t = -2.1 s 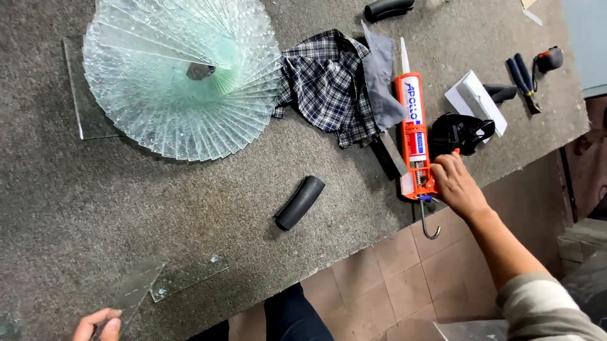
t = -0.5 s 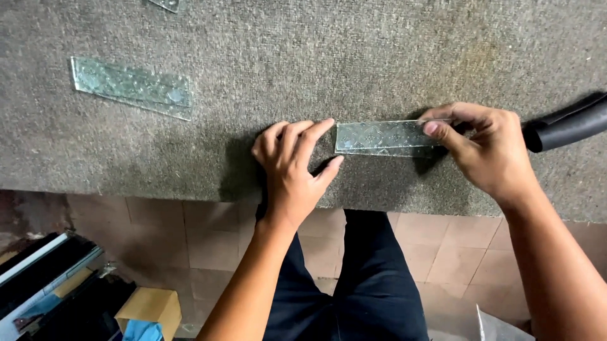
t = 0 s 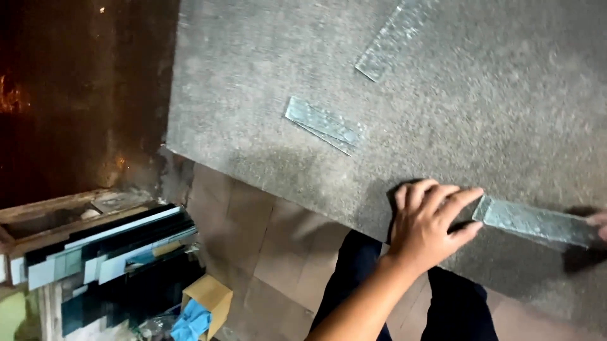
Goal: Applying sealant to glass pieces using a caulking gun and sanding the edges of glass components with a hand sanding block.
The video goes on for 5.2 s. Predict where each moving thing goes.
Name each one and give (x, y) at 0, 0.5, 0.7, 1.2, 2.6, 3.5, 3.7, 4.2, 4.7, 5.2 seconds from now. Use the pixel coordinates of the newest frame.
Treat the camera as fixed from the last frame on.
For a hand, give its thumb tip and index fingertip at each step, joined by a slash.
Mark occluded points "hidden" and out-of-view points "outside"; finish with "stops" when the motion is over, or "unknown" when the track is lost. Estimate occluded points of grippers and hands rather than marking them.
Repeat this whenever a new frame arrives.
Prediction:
patterned glass strip: (553, 221) (567, 217) (573, 216) (545, 219) (540, 216) (542, 216) (544, 215) (549, 217) (543, 216) (539, 217)
left hand: (479, 225)/(480, 191) (490, 225)/(490, 193) (476, 220)/(475, 188) (482, 216)/(485, 185) (476, 207)/(488, 193) (478, 207)/(490, 193) (480, 208)/(488, 192) (479, 213)/(483, 190) (474, 209)/(474, 200) (471, 209)/(474, 203)

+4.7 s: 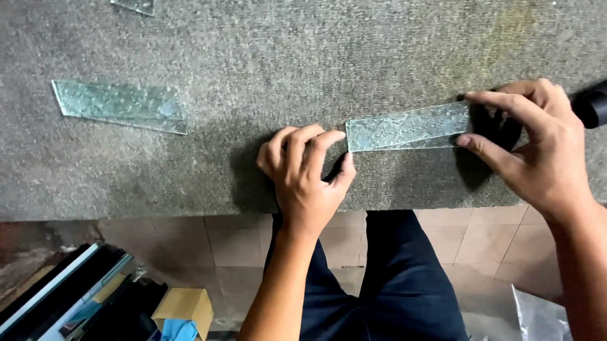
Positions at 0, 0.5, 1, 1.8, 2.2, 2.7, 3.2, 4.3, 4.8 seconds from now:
left hand: (344, 147)/(339, 139) (339, 150)/(338, 143) (345, 144)/(346, 123) (359, 142)/(348, 142) (361, 141)/(351, 142) (349, 141)/(351, 144) (331, 145)/(345, 148) (326, 151)/(346, 146) (323, 158)/(350, 154)
right hand: (459, 139)/(472, 97) (461, 140)/(478, 93) (461, 143)/(476, 95) (481, 125)/(484, 104) (480, 122)/(485, 104) (480, 127)/(480, 98) (479, 123)/(486, 88) (489, 124)/(492, 93) (480, 130)/(490, 114)

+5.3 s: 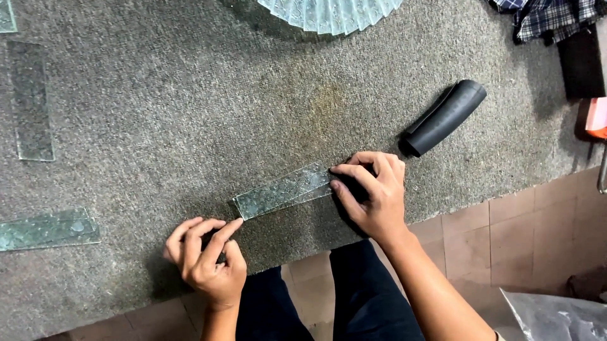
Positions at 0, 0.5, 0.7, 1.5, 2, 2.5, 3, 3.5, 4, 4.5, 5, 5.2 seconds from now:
patterned glass strip: (283, 191) (283, 191) (281, 191) (176, 209) stops
patterned glass strip: (31, 99) (31, 99) (31, 99) (31, 99) (31, 99) (31, 99) (31, 99) (50, 85) (268, 143) (372, 163) hidden hidden
left hand: (214, 237)/(241, 222) (213, 234)/(241, 221) (212, 236)/(239, 222) (205, 235)/(232, 230) (204, 231)/(232, 231) (195, 237)/(222, 238) (102, 304)/(141, 303) (76, 123)/(32, 107) (243, 140)/(253, 125) (344, 168)/(349, 158) unknown
right hand: (334, 179)/(336, 170) (335, 177)/(336, 170) (340, 176)/(336, 169) (342, 188)/(340, 184) (339, 192)/(339, 186) (337, 191)/(337, 191) (279, 197)/(279, 198) (262, 213)/(260, 203) (336, 237)/(325, 232) (397, 224)/(391, 195) unknown

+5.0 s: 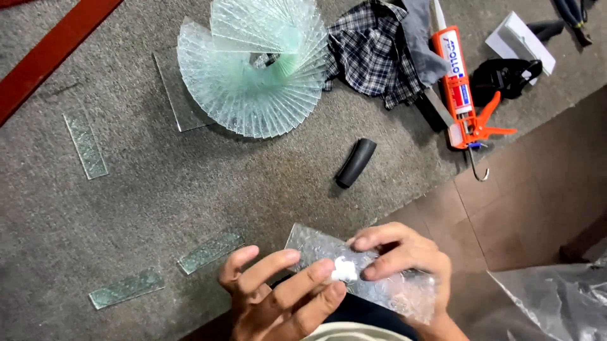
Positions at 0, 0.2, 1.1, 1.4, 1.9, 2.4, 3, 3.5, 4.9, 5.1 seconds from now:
patterned glass strip: (360, 273) (369, 296) (444, 284) (487, 208) (556, 172) (527, 139) (493, 154) (504, 171) (542, 183) (565, 180)
gray sanding block: (433, 110) (433, 110) (433, 110) (433, 110) (448, 118) (470, 141) (460, 175) (461, 181) (473, 174) (465, 174)
left hand: (334, 289)/(337, 290) (332, 302)/(338, 310) (320, 288)/(337, 286) (413, 185)/(423, 172) (441, 124)/(443, 112) (447, 123)/(476, 95) (447, 166)/(434, 152) (449, 172)/(436, 153) (487, 166)/(453, 137) (477, 164)/(438, 149)
right hand: (381, 285)/(367, 278) (389, 304)/(377, 307) (453, 277)/(439, 277) (491, 198)/(483, 194) (549, 178)/(544, 176) (526, 123)/(520, 139) (486, 140)/(501, 158) (495, 151)/(509, 175) (531, 167)/(541, 182) (549, 150)/(554, 170)

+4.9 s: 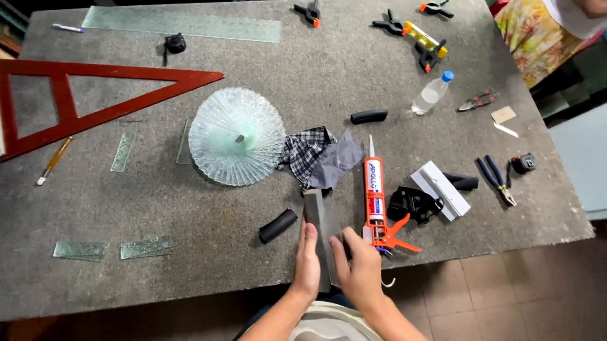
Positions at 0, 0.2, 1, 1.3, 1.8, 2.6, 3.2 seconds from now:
patterned glass strip: (336, 246) (347, 247) (371, 222) (371, 241) (349, 254) (347, 257) hidden
gray sanding block: (318, 239) (323, 243) (327, 246) (319, 242) (325, 250) (329, 244) (327, 210)
left hand: (311, 226)/(313, 209) (315, 228)/(314, 220) (312, 230)/(320, 223) (308, 232)/(306, 218) (311, 235)/(311, 228) (319, 229)/(317, 222) (321, 222)/(319, 201)
right hand: (336, 235)/(344, 250) (345, 224)/(350, 242) (373, 215)/(371, 234) (366, 224)/(368, 222) (345, 222)/(357, 245) (350, 222)/(354, 244) (347, 221)/(354, 239)

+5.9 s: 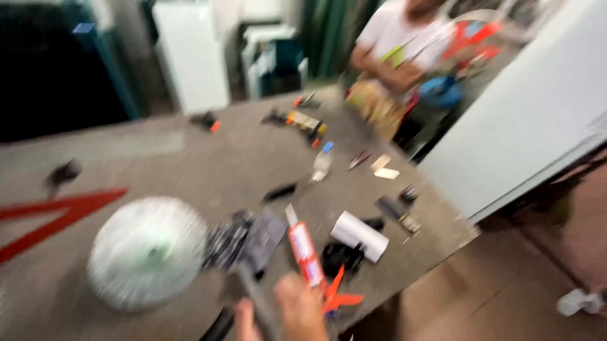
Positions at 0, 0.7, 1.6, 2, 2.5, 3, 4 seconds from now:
patterned glass strip: hidden (287, 301) (287, 305) (283, 320) (282, 321) (296, 328) (294, 316)
gray sanding block: hidden (254, 324) (241, 321) (243, 325) (236, 324) (254, 339) (253, 340)
right hand: (284, 285)/(283, 300) (297, 282)/(300, 277) (286, 308)/(291, 304) (279, 315)/(281, 314) (278, 325)/(280, 320) (287, 320)/(307, 325) (281, 314)/(296, 317)

